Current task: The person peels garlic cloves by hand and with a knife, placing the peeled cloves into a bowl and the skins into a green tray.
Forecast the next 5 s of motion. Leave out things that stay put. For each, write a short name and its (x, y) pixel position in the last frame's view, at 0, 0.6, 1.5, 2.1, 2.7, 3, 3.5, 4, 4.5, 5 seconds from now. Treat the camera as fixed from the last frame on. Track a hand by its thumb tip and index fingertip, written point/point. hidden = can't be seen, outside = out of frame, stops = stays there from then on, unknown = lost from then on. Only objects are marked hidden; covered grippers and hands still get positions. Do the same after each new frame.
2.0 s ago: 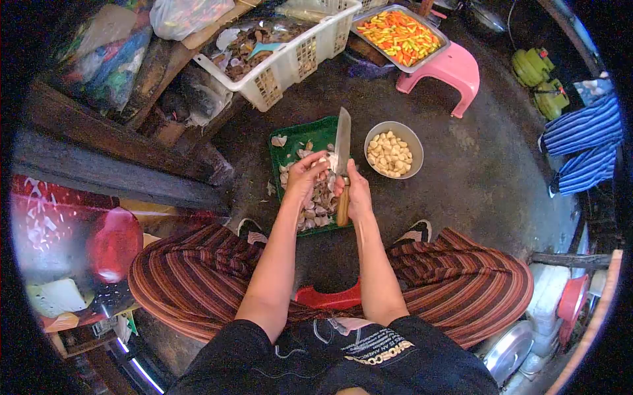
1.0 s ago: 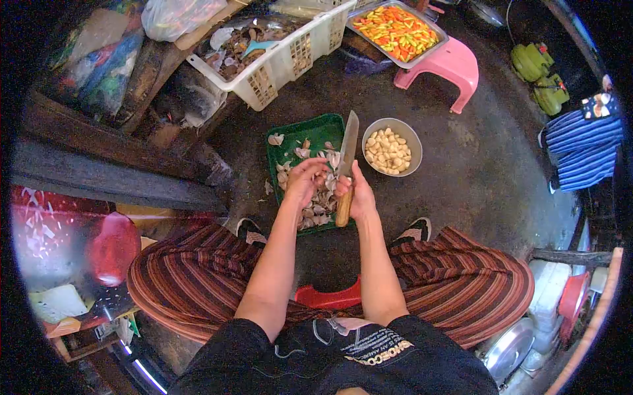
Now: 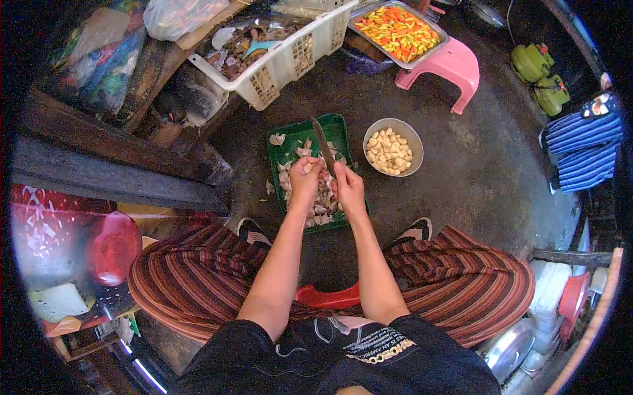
kitchen knife with wooden handle: (329, 161) (337, 166) (340, 165) (352, 177) (336, 178) (323, 162) (315, 155) (329, 159) (336, 171) (339, 170)
garlic clove: (319, 165) (323, 163) (327, 163) (368, 148) hidden hidden hidden hidden hidden hidden
garlic clove: hidden hidden hidden hidden (306, 173) (309, 165) (314, 165) (323, 167) stops
left hand: (322, 162)/(322, 163) (323, 159)/(321, 161) (322, 161)/(326, 160) (361, 147)/(365, 139) (310, 168)/(310, 168) (307, 161)/(311, 158) (313, 162)/(312, 162) (324, 165)/(322, 165) (321, 165)/(323, 162) (327, 175)/(325, 164)
right hand: (337, 165)/(330, 168) (344, 161)/(332, 171) (348, 161)/(339, 171) (352, 177)/(344, 192) (331, 183)/(346, 180) (332, 167)/(327, 164) (324, 169)/(324, 161) (336, 165)/(331, 169) (345, 162)/(336, 174) (345, 162)/(336, 174)

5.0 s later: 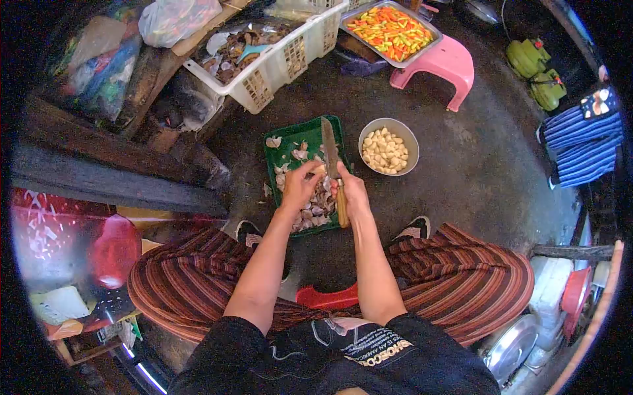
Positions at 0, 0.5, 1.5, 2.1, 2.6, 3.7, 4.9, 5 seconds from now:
kitchen knife with wooden handle: (333, 171) (336, 168) (330, 165) (350, 177) (350, 178) (325, 157) (346, 158) (345, 158)
garlic clove: (319, 170) (303, 157) (316, 162) hidden hidden hidden hidden hidden
left hand: (322, 176)/(319, 165) (297, 155)/(302, 152) (306, 159)/(311, 156) (328, 161)/(325, 153) (284, 167)/(287, 159) (298, 154)/(298, 158) (293, 146)/(289, 140) (296, 146)/(294, 135)
right hand: (340, 162)/(331, 174) (331, 175)/(337, 178) (338, 159)/(327, 171) (355, 171)/(346, 181) (344, 185)/(348, 185) (332, 159)/(325, 166) (350, 162)/(343, 175) (350, 161)/(344, 174)

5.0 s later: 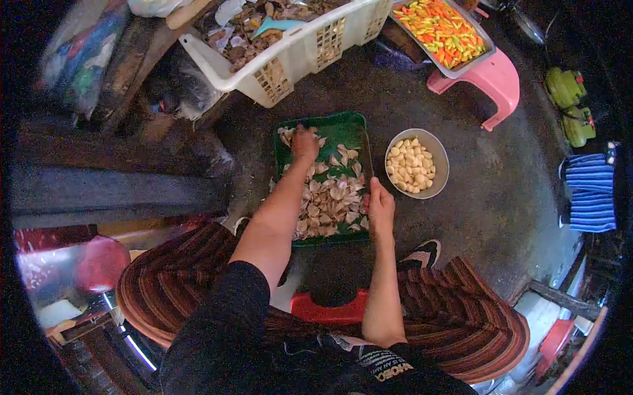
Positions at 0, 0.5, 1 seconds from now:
kitchen knife with wooden handle: (370, 174) (359, 170) (341, 168)
garlic clove: (313, 135) (315, 148) (333, 179)
left hand: (312, 141)/(312, 128) (314, 147)/(312, 146) (327, 172)/(324, 171)
right hand: (375, 180)/(365, 191) (366, 177)/(355, 182) (350, 180)/(339, 188)

